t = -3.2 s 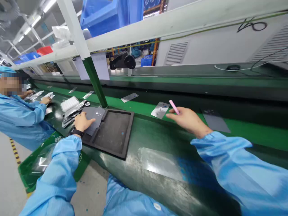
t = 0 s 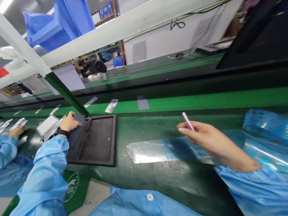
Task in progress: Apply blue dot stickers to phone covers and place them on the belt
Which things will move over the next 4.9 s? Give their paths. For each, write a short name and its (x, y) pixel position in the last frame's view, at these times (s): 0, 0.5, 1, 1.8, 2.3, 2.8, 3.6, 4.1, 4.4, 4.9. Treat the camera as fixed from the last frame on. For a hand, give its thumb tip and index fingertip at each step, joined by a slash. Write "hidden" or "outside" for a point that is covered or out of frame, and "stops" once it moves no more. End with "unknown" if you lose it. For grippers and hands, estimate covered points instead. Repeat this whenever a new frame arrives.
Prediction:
pink tweezers: (189, 122) (188, 126) (187, 130) (182, 119) (174, 128) hidden hidden (120, 111) (177, 128) (170, 130)
stack of phone covers: (76, 132) (97, 130) (99, 140) stops
silver-gray phone cover: hidden hidden (93, 133) (120, 148) (144, 161) (149, 161) (149, 159) (144, 158) (147, 161) (153, 171)
silver-gray phone cover: (143, 103) (143, 103) (143, 103) (143, 103) (143, 103) (124, 104) (114, 104) (124, 122) stops
left hand: (82, 124)/(75, 115) (104, 129)/(104, 123) (101, 129)/(94, 119) unknown
right hand: (175, 128)/(177, 129) (176, 133)/(176, 133) (175, 138)/(175, 138) (174, 127)/(173, 129) (166, 126)/(165, 133) unknown

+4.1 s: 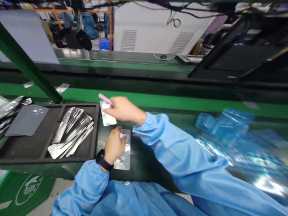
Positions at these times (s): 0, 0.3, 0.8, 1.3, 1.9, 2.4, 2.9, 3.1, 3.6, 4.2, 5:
pink tweezers: (106, 100) (160, 123) (151, 124) (150, 124) (150, 124) (154, 125) (143, 132) (143, 132) (143, 132) (145, 132) (133, 133)
silver-gray phone cover: (123, 150) (130, 155) (139, 161) (136, 157) (135, 156) (135, 158) (133, 157) (133, 157) (133, 157) (134, 157) (131, 162)
blue dot sticker: hidden hidden hidden hidden hidden (143, 138) (133, 146) (133, 146) (133, 146) hidden hidden
left hand: (124, 136)/(123, 128) (122, 136)/(123, 131) (130, 148)/(131, 140) (129, 147)/(132, 142) (130, 152)/(131, 142) (131, 152)/(130, 140) (132, 152)/(131, 142) (132, 152)/(130, 143) (132, 152)/(131, 147) (132, 151)/(133, 149) (134, 151)/(131, 147)
right hand: (108, 109)/(111, 109) (152, 122)/(150, 127) (142, 128)/(143, 131) (141, 128)/(143, 130) (142, 128)/(143, 130) (142, 127)/(145, 132) (133, 136)/(136, 141) (134, 136)/(136, 141) (134, 137)/(136, 140) (135, 133)/(138, 137) (135, 144)/(133, 141)

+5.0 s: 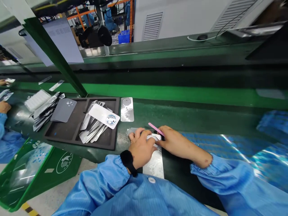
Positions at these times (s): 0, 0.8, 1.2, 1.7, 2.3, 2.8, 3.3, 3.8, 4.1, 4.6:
pink tweezers: (156, 130) (187, 117) (180, 125) (177, 126) (169, 126) (168, 126) (167, 126) (167, 126) (166, 127) (168, 126)
silver-gray phone cover: (153, 157) (129, 79) stops
white phone cover with blue camera ring: (104, 116) (108, 117) (121, 128) (154, 154) (154, 154) (154, 151) (155, 151) (156, 151) (158, 151) (160, 150)
blue dot sticker: hidden hidden hidden (167, 140) (156, 141) (156, 141) (156, 141) (157, 140) hidden hidden
left hand: (156, 148)/(153, 144) (105, 115)/(108, 111) (122, 121)/(115, 113) (146, 148)/(146, 141) (153, 152)/(152, 143) (153, 152)/(153, 144) (153, 152)/(153, 144) (152, 152)/(154, 144) stops
right hand: (158, 141)/(156, 138) (178, 119)/(175, 125) (168, 129)/(170, 131) (166, 129)/(170, 132) (157, 129)/(160, 133) (158, 130)/(160, 133) (158, 130)/(160, 133) (158, 130)/(160, 133) (157, 130)/(159, 133) (159, 128)/(160, 130)

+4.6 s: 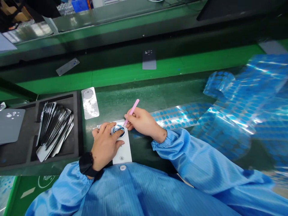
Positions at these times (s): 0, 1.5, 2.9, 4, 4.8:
pink tweezers: (132, 112) hidden (140, 111) (140, 112) (132, 113)
white phone cover with blue camera ring: (122, 143) (7, 82) stops
silver-gray phone cover: (149, 59) hidden (122, 149) (120, 148) (119, 146)
blue dot sticker: hidden hidden hidden (133, 131) (124, 130)
left hand: (121, 140)/(122, 132) (102, 126)/(105, 128) (117, 138)/(119, 125) (120, 140)/(120, 129) (120, 141)/(121, 130)

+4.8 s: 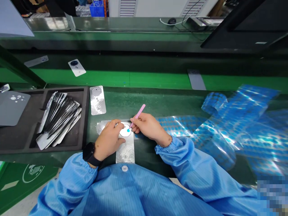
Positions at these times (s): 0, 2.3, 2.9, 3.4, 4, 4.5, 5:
pink tweezers: (138, 115) hidden (152, 111) (145, 121) (145, 121) (134, 113) (133, 113)
silver-gray phone cover: (98, 100) (98, 100) (101, 105) (106, 107) (123, 145) stops
silver-gray phone cover: (125, 143) (53, 60) stops
blue dot sticker: hidden hidden hidden hidden (136, 137) (126, 130) (126, 130)
left hand: (122, 140)/(125, 130) (98, 159)/(102, 147) (103, 112)/(101, 93) (103, 102)/(104, 88) (121, 141)/(123, 126) (122, 144)/(121, 134) (122, 144)/(120, 136)
right hand: (129, 120)/(131, 125) (99, 107)/(99, 102) (144, 113)/(142, 118) (137, 126)/(138, 127) (136, 125)/(139, 128) (126, 119)/(128, 123) (125, 119)/(127, 123)

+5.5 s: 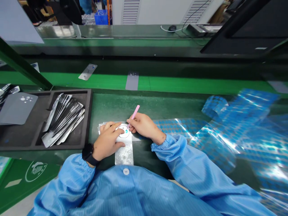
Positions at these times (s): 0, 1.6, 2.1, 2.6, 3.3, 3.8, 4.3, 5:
pink tweezers: (134, 115) hidden (150, 79) (153, 116) (147, 109) (146, 109) (140, 115) (138, 116)
silver-gray phone cover: (124, 145) (125, 139) (117, 113) (104, 74) stops
silver-gray phone cover: (132, 81) hidden (135, 89) (125, 146) (125, 145) stops
blue dot sticker: (126, 131) (123, 124) hidden hidden hidden hidden hidden hidden
blue dot sticker: hidden hidden hidden hidden (138, 124) (138, 124) (130, 131) (128, 130)
left hand: (122, 145)/(124, 135) (119, 133)/(123, 121) (120, 72)/(117, 66) (125, 131)/(129, 124) (126, 140)/(127, 130) (127, 140)/(128, 129) (127, 141)/(126, 131) (128, 141)/(125, 133)

